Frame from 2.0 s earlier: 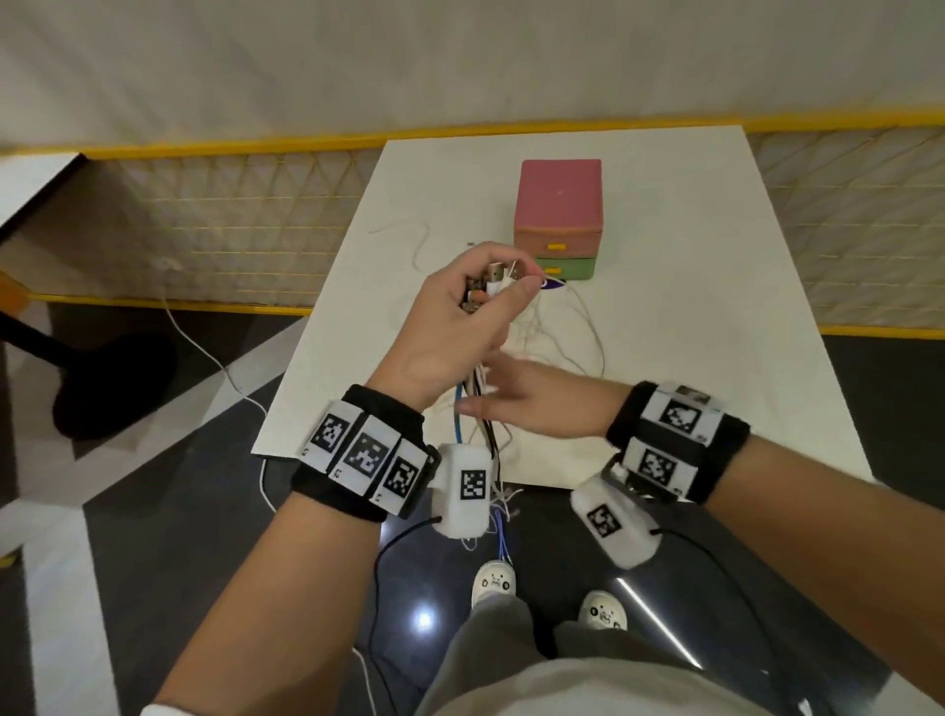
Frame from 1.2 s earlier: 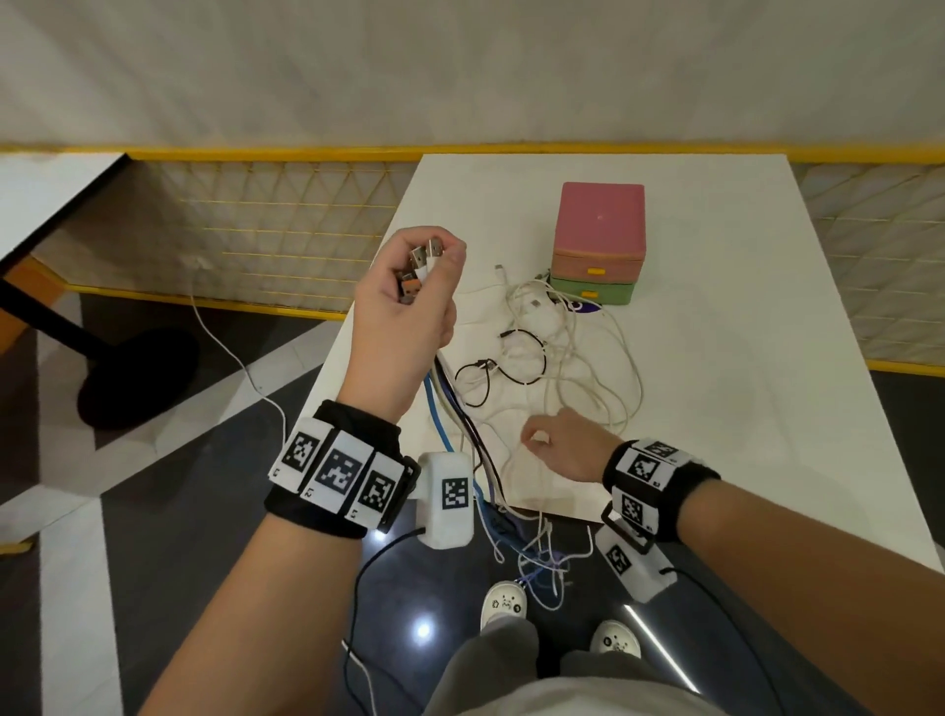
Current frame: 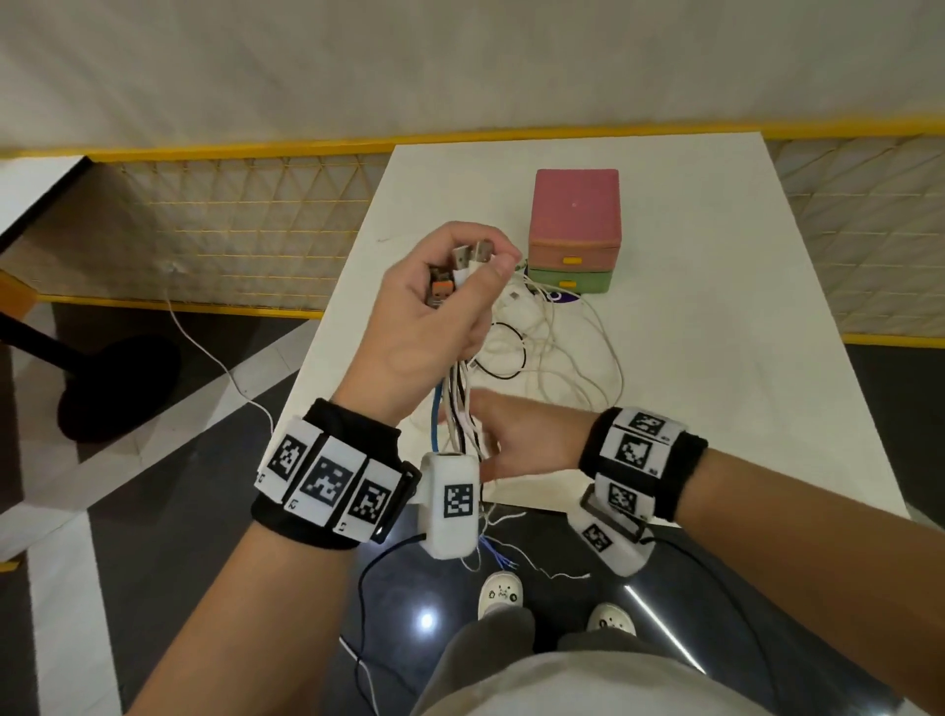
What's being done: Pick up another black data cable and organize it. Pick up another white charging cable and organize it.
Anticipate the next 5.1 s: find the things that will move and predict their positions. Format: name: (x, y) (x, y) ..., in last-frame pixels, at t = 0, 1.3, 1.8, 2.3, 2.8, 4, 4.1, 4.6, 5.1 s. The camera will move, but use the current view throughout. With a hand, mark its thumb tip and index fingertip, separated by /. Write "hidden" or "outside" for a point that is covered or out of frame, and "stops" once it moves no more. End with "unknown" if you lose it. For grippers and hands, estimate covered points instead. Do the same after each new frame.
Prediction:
bundle of blue, white and black cables: (456, 410) (365, 396) (437, 374) (416, 348) (445, 374) (480, 444) (494, 459) (457, 423) (406, 417)
black data cable: (506, 354) (443, 314) (467, 309) (463, 267) (513, 239) (524, 398) (523, 469) (483, 442) (419, 417)
white charging cable: (558, 372) (558, 372) (558, 372) (558, 372) (558, 372) (558, 372) (558, 372) (558, 372) (490, 367)
left hand: (502, 257)/(506, 261) (364, 287)/(344, 300) (468, 256)/(463, 256) (356, 213)/(368, 230) (496, 226)/(496, 237) (540, 307)/(539, 312) (557, 312)/(550, 317) (428, 241)/(432, 260) (396, 260)/(399, 277)
right hand: (455, 477)/(443, 429) (440, 352)/(438, 350) (485, 329)/(478, 325) (535, 301)/(537, 326) (498, 200)/(501, 213) (489, 434)/(476, 345) (466, 430)/(457, 388) (558, 530)/(516, 473) (490, 382)/(477, 388)

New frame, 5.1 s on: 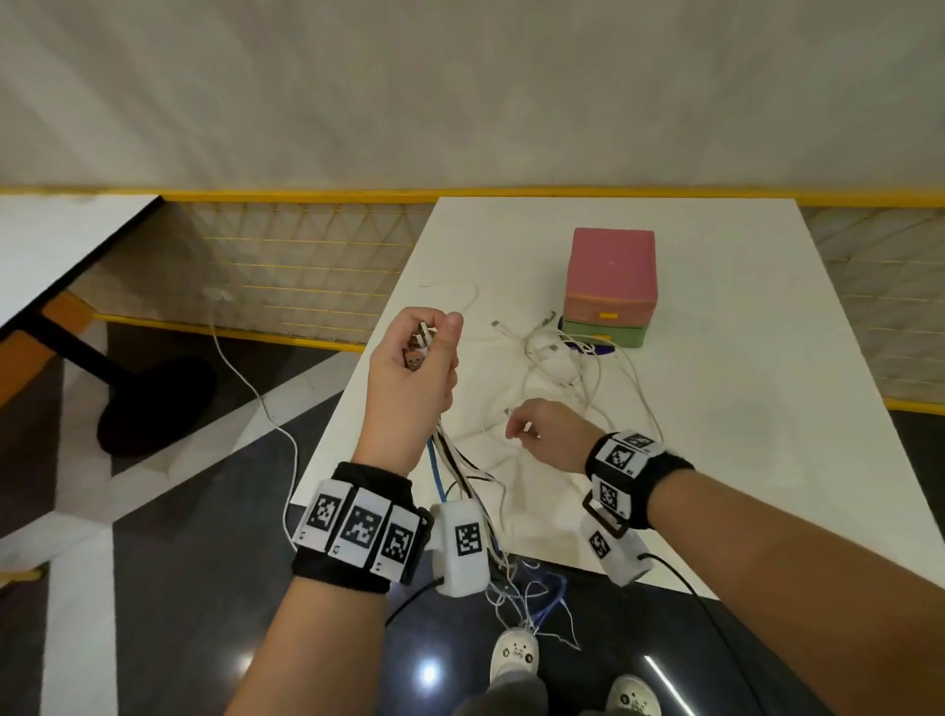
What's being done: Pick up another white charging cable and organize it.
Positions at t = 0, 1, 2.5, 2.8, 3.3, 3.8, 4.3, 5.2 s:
bundle of blue, white and black cables: (450, 465) (442, 435) (441, 419) (496, 424) (502, 423) (456, 392) (479, 421) (536, 443)
white charging cable: (520, 413) (479, 369) (565, 290) (583, 272) (596, 252) (593, 279) (578, 458) hidden
left hand: (451, 317)/(452, 332) (482, 322)/(457, 329) (493, 284)/(486, 273) (578, 273)/(560, 299) (583, 278)/(563, 218) (464, 224)/(459, 262) (553, 286)/(535, 307) (577, 298)/(573, 318)
right hand: (524, 431)/(510, 436) (500, 416)/(481, 411) (660, 302)/(652, 321) (599, 277)/(597, 296) (623, 260)/(619, 277) (711, 315)/(698, 329) (620, 510)/(623, 526) (515, 437)/(517, 441)

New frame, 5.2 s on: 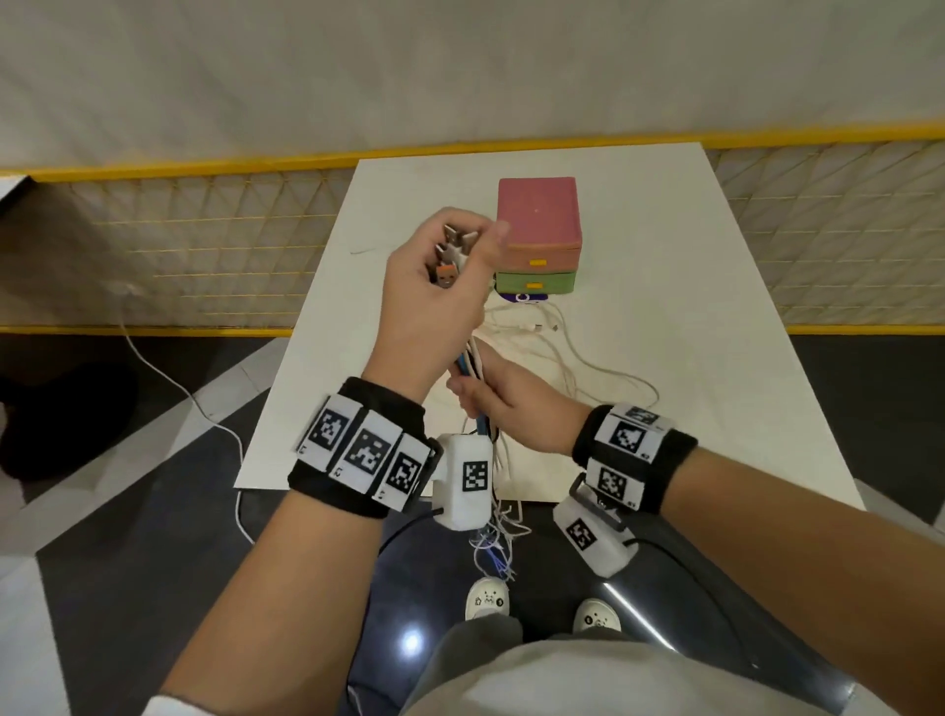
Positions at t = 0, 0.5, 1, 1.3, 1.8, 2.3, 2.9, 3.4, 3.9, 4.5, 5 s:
bundle of blue, white and black cables: (472, 376) (431, 382) (419, 371) (406, 367) (434, 377) (462, 377) (474, 372) (441, 361) (401, 363) (427, 365) (488, 383)
white charging cable: (549, 351) (549, 351) (549, 351) (549, 351) (468, 293) (524, 301) (493, 269) (534, 247) (515, 250) (529, 224) (571, 167)
left hand: (495, 223)/(493, 244) (392, 163)/(400, 190) (434, 231)/(432, 250) (406, 235)/(407, 253) (441, 255)/(436, 252) (478, 259)/(478, 259) (483, 241)/(483, 244) (485, 221)/(481, 210) (359, 209)/(363, 223) (380, 197)/(387, 222) (524, 228)/(519, 242)
right hand: (453, 377)/(457, 382) (509, 514)/(492, 496) (471, 377)/(463, 374) (451, 383)/(452, 357) (494, 303)/(471, 278) (578, 297)/(559, 302) (493, 281)/(491, 285) (539, 253)/(555, 275) (610, 280)/(614, 305) (611, 247)/(612, 273) (577, 176)/(569, 194)

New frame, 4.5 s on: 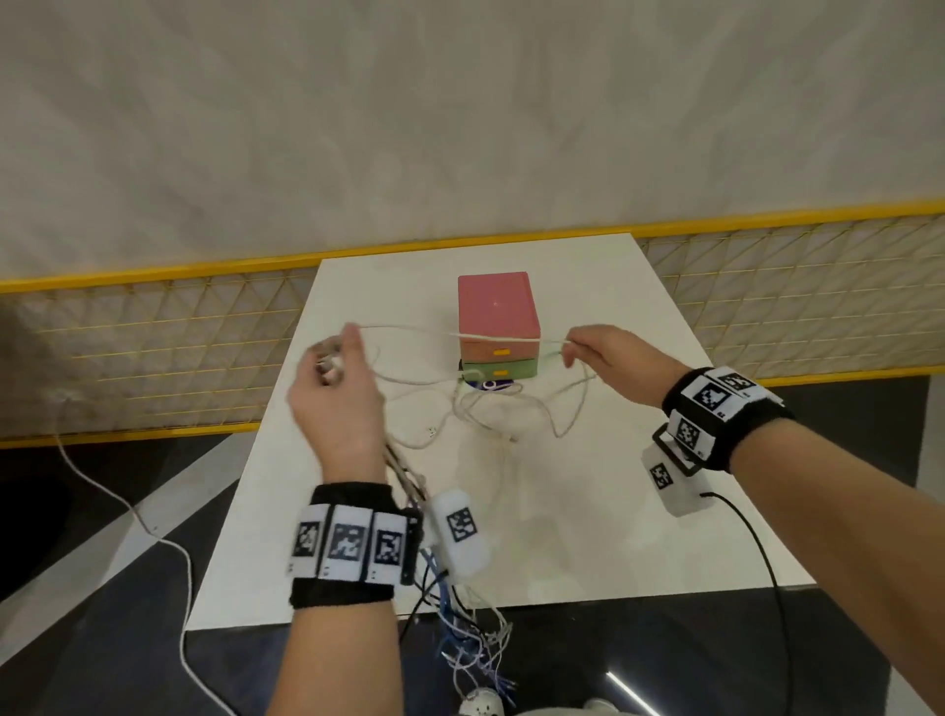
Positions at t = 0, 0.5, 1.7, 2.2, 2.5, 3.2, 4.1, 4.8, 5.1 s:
bundle of blue, white and black cables: (405, 480) (468, 493) (469, 514) (397, 484) (386, 491) (365, 498) (461, 483) (391, 476) (455, 501)
white charging cable: (495, 340) (529, 295) (482, 519) hidden hidden hidden hidden hidden hidden
white charging cable: (367, 371) (367, 371) (367, 371) (367, 371) (367, 371) (414, 430) (538, 405) (478, 348) (486, 338)
left hand: (350, 320)/(358, 342) (489, 340)/(486, 353) (507, 375)/(507, 386) (383, 333)/(384, 342) (388, 363)/(389, 365) (375, 381)/(362, 389) (526, 374)/(511, 356) (384, 330)/(376, 322) (465, 339)/(460, 309)
right hand: (569, 345)/(573, 367) (534, 295)/(527, 308) (468, 521)/(447, 513) (536, 552)/(488, 548) (470, 438)/(450, 439) (420, 471)/(428, 465) (569, 415)/(566, 433) (566, 359)/(556, 375) (508, 340)/(502, 354)

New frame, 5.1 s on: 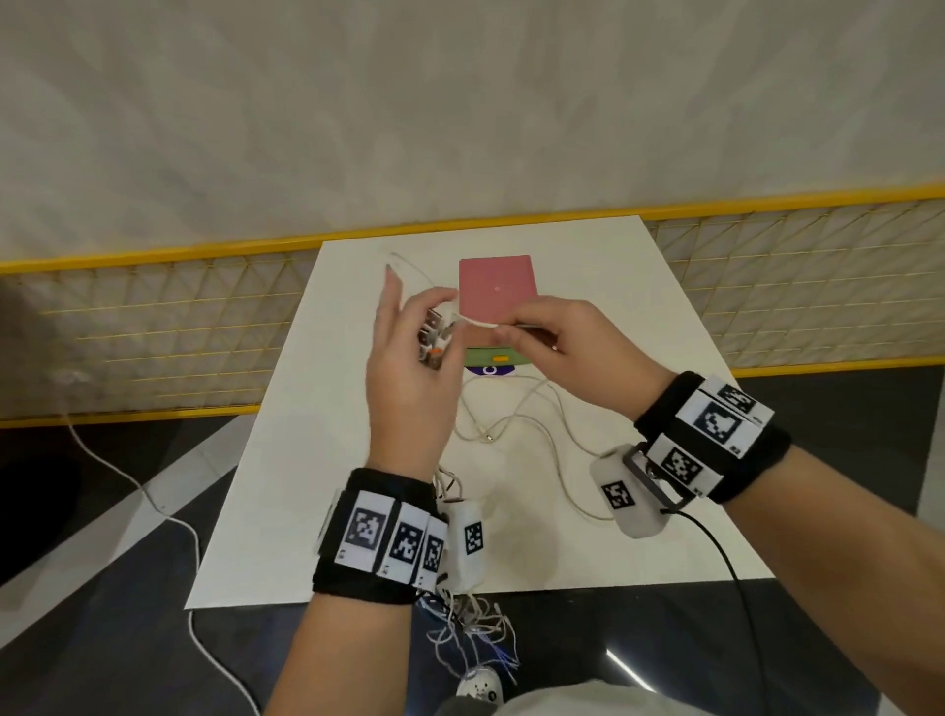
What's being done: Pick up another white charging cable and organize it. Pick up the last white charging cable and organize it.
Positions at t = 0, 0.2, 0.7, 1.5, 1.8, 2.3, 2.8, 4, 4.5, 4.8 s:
bundle of blue, white and black cables: (446, 490) (428, 479) (418, 477) (396, 503) (413, 511) (415, 488) (383, 474) (419, 482) (492, 538) (452, 501)
white charging cable: (480, 323) (488, 307) (468, 299) (522, 501) (433, 494) hidden hidden hidden hidden hidden
white charging cable: (561, 450) (561, 450) (561, 450) (561, 450) (561, 450) (561, 450) (499, 370) (524, 466) (592, 451) (597, 459)
left hand: (458, 324)/(454, 293) (436, 319)/(419, 265) (418, 317)/(402, 276) (443, 372)/(444, 315) (457, 373)/(462, 336) (397, 346)/(391, 343) (399, 360)/(390, 354) (426, 368)/(416, 353) (577, 445)/(564, 439) (445, 362)/(432, 372)
right hand: (503, 326)/(498, 340) (511, 307)/(515, 329) (518, 328)/(524, 351) (548, 509)/(525, 512) (508, 535)/(512, 511) (476, 554)/(453, 525) (461, 436)/(457, 430) (570, 507)/(570, 526) (592, 442)/(612, 457) (674, 507)/(680, 536)

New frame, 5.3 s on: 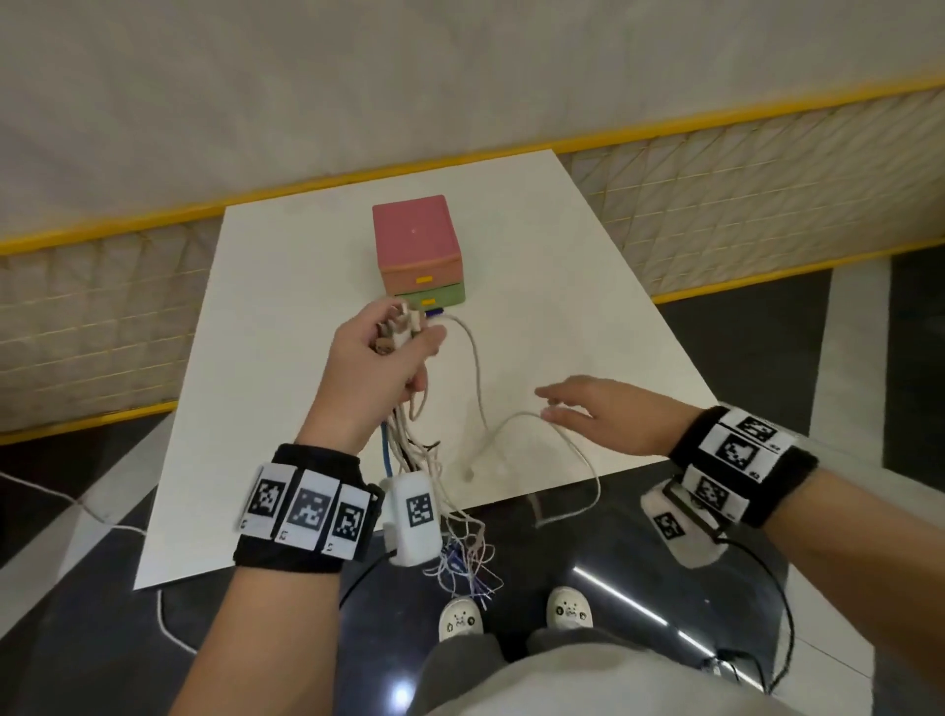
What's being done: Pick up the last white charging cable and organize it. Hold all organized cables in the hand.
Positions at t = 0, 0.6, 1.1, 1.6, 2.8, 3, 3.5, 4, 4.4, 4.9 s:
bundle of blue, white and black cables: (403, 443) (392, 471) (390, 458) (444, 416) (475, 384) (478, 351) (453, 252) (433, 309) (417, 292) (380, 304)
white charging cable: (499, 425) (487, 448) (437, 341) hidden hidden hidden hidden hidden hidden hidden
left hand: (438, 329)/(427, 331) (444, 383)/(430, 380) (439, 375)/(450, 360) (439, 242)/(440, 292) (440, 325)/(441, 254) (453, 375)/(435, 332) (387, 226)/(393, 238) (448, 250)/(426, 274) (349, 188)/(370, 221) (317, 125)/(335, 174)
right hand: (544, 410)/(533, 390) (521, 436)/(498, 442) (466, 372)/(416, 361) (391, 372)/(416, 375) (393, 343)/(423, 353) (400, 341)/(430, 352) (432, 264)/(436, 289) (414, 294)/(418, 318) (410, 317)/(395, 241) (394, 363)/(392, 293)

